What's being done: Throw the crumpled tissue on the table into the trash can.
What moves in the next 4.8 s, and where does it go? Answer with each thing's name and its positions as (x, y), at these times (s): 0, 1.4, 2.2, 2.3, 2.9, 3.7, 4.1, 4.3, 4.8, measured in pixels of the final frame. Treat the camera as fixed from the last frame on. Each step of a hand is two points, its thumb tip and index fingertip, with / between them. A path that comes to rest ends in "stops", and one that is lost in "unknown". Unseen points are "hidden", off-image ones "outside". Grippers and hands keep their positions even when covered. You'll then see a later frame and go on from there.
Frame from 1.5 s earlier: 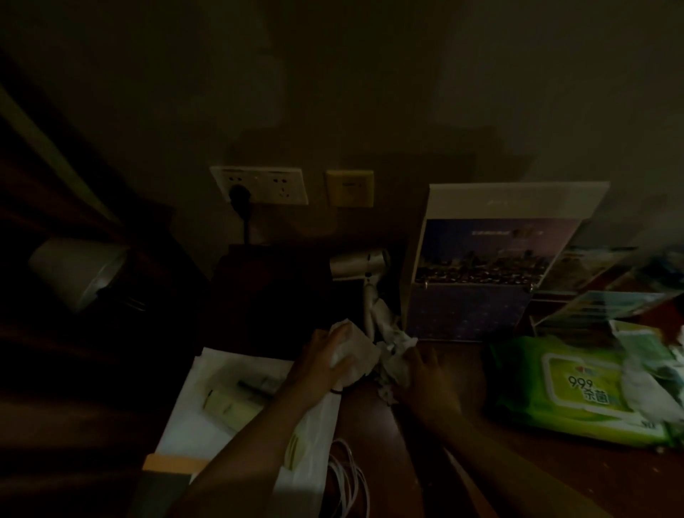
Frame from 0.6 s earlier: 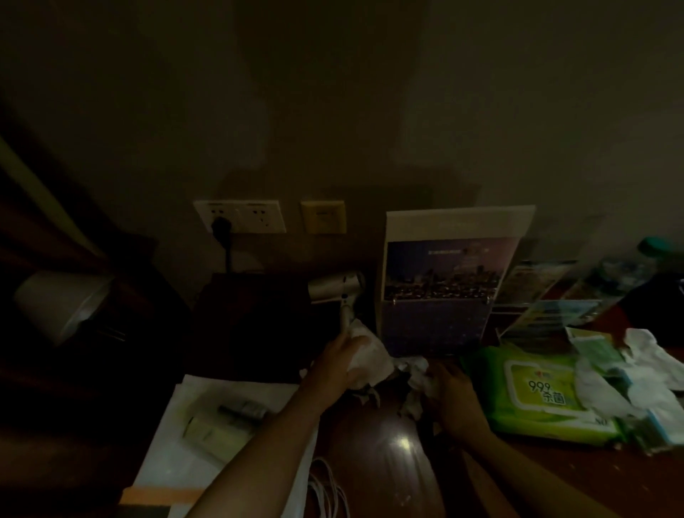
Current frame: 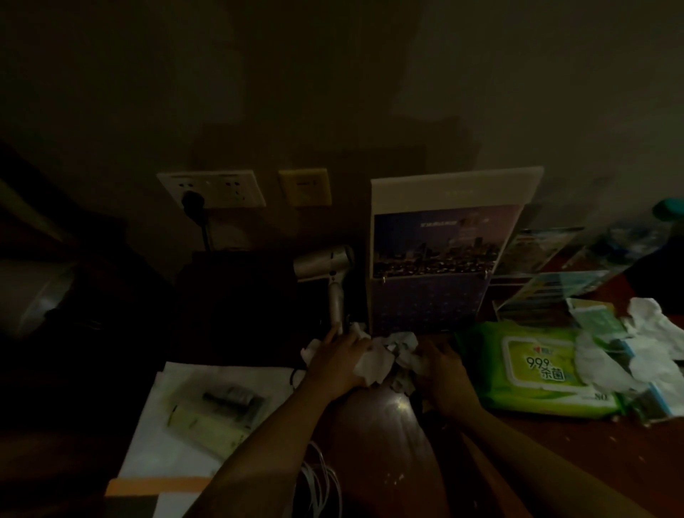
crumpled white tissue: (367, 359) (373, 355) (382, 372) (385, 373) (458, 404) (516, 369) (543, 358) (560, 360) (624, 353)
crumpled white tissue wad: (406, 356) (408, 350) (425, 351) (428, 356) (547, 408) (585, 369) (619, 367) (663, 375) outside
left hand: (368, 373)/(370, 334) (379, 366)/(367, 327) (376, 369)/(384, 360) (378, 378)/(381, 361) (449, 412)/(458, 375) (510, 376)/(507, 351) (541, 372)/(531, 345) (561, 370)/(552, 346) (617, 359)/(615, 337)
right hand: (414, 369)/(414, 344) (403, 363)/(409, 344) (432, 369)/(436, 353) (432, 376)/(437, 355) (548, 431)/(553, 401) (590, 390)/(577, 356) (622, 389)/(611, 353) (663, 400)/(658, 366) outside

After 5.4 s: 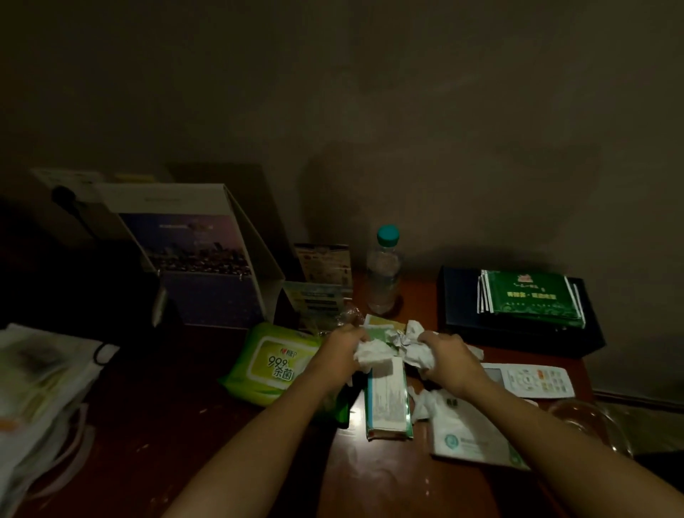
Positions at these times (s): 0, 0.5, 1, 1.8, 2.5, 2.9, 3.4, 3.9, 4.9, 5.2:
crumpled white tissue: (372, 351) (376, 343) (415, 379) outside outside outside outside outside outside outside
crumpled white tissue wad: (414, 348) (427, 340) (494, 408) hidden outside outside outside outside outside outside
large crumpled white tissue: (413, 334) (417, 326) (480, 386) outside outside outside outside outside outside outside
left hand: (355, 357)/(366, 338) (362, 350)/(371, 330) (402, 396)/(411, 359) outside outside outside outside outside outside outside
right hand: (420, 369)/(417, 339) (438, 361)/(431, 336) (500, 446)/(501, 412) unknown

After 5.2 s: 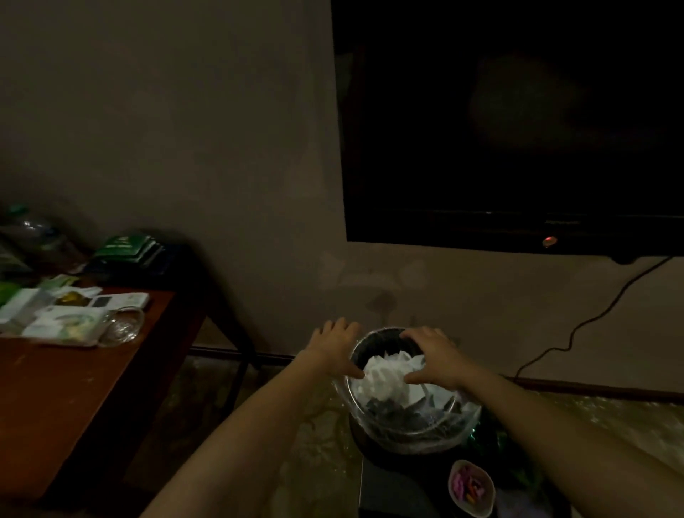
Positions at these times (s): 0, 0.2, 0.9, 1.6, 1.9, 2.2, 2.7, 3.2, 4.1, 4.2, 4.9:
small white tissue scrap: hidden hidden hidden hidden hidden (63, 323) (63, 323) (66, 321) (88, 294) (94, 288) (111, 297)
twisted white tissue: (78, 292) (78, 292) (78, 292) (78, 292) (78, 292) (78, 292) (78, 292) (78, 292) (78, 292) (78, 292) (92, 288)
left hand: (364, 372)/(359, 323) (335, 353)/(327, 311) outside outside outside outside outside (5, 302)/(29, 277) (27, 282)/(45, 263) (39, 282)/(57, 265) (77, 284)/(89, 283)
right hand: (400, 376)/(398, 332) (375, 364)/(372, 317) (46, 428)/(60, 368) outside outside outside outside/(23, 266) (33, 311)/(51, 295) (57, 281)/(65, 279) (65, 275)/(72, 273) (87, 281)/(92, 280)

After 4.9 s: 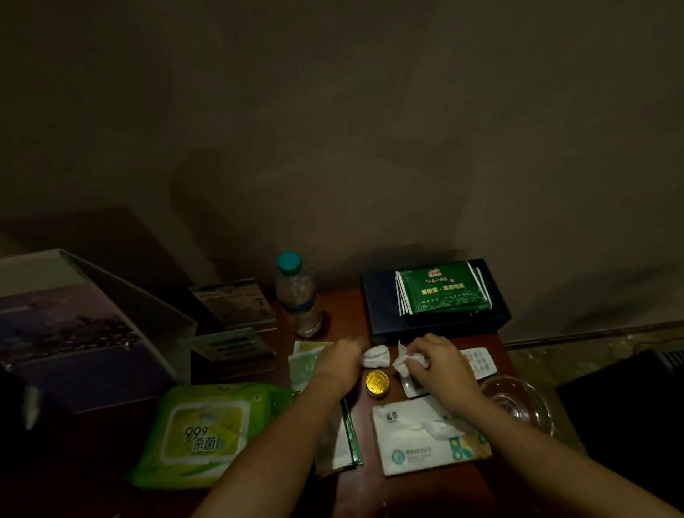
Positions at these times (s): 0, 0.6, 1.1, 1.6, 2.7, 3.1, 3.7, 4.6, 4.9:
small white tissue scrap: (407, 362) (385, 372) (357, 404) (354, 410) outside outside outside outside outside
twisted white tissue: (375, 357) (296, 382) (268, 412) (258, 421) outside outside outside outside outside
clear plastic wrapper: hidden hidden (291, 422) (281, 427) outside outside outside outside outside
left hand: (353, 357)/(359, 349) (274, 386)/(278, 373) (242, 423)/(247, 407) (248, 429)/(247, 425) outside outside outside outside outside
right hand: (408, 356)/(407, 350) (383, 375)/(385, 369) (352, 409)/(354, 403) (349, 417)/(349, 414) outside outside outside outside outside

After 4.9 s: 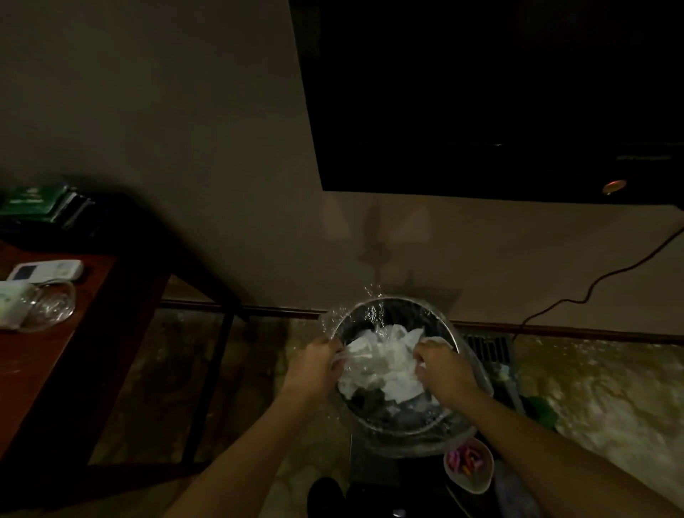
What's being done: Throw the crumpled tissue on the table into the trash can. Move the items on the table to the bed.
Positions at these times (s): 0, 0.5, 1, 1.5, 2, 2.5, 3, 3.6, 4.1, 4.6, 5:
small white tissue scrap: (421, 352) (438, 350) (424, 355) hidden hidden hidden hidden hidden hidden hidden hidden
twisted white tissue: (360, 364) (396, 357) (387, 364) (389, 391) hidden hidden hidden hidden hidden hidden hidden
clear plastic wrapper: (363, 336) (403, 341) (398, 355) (397, 387) hidden hidden hidden hidden hidden hidden hidden
left hand: (344, 354)/(342, 345) (380, 353)/(379, 349) (364, 369)/(366, 354) (333, 363)/(321, 333) (52, 432)/(32, 378) outside outside outside outside outside outside
right hand: (418, 358)/(414, 351) (433, 358)/(429, 332) (428, 364)/(424, 335) (393, 358)/(387, 323) (190, 380)/(185, 323) outside outside outside outside outside outside

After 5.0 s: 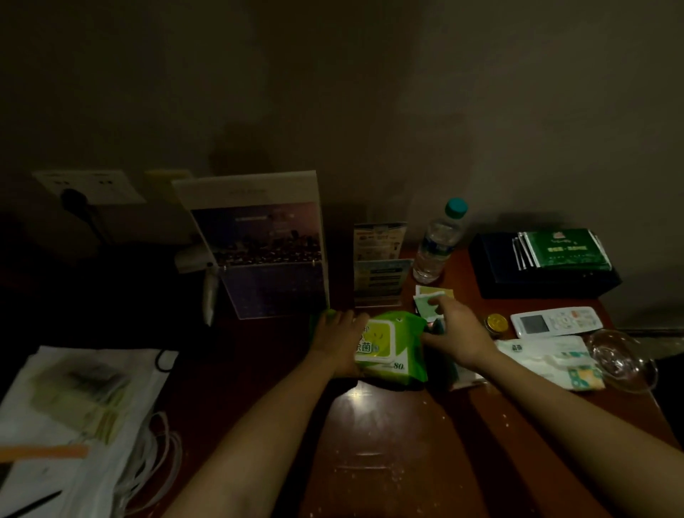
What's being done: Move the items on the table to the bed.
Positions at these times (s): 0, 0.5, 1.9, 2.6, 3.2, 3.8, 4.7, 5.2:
green wet wipes pack: (372, 346) (344, 350) (344, 348) (334, 356) (322, 362) (336, 392) hidden hidden
blue acrylic sign stand: (381, 281) (381, 281) (385, 278) (396, 294) (413, 311) (480, 451) hidden hidden
left hand: (372, 370)/(367, 314) (355, 369)/(333, 317) (349, 376)/(336, 319) (349, 380)/(324, 327) (338, 379)/(309, 328) (342, 422)/(338, 347) unknown
right hand: (417, 334)/(427, 298) (394, 311)/(403, 279) (398, 262)/(386, 250) (408, 274)/(402, 266) (423, 288)/(419, 278) (516, 430)/(512, 414) unknown

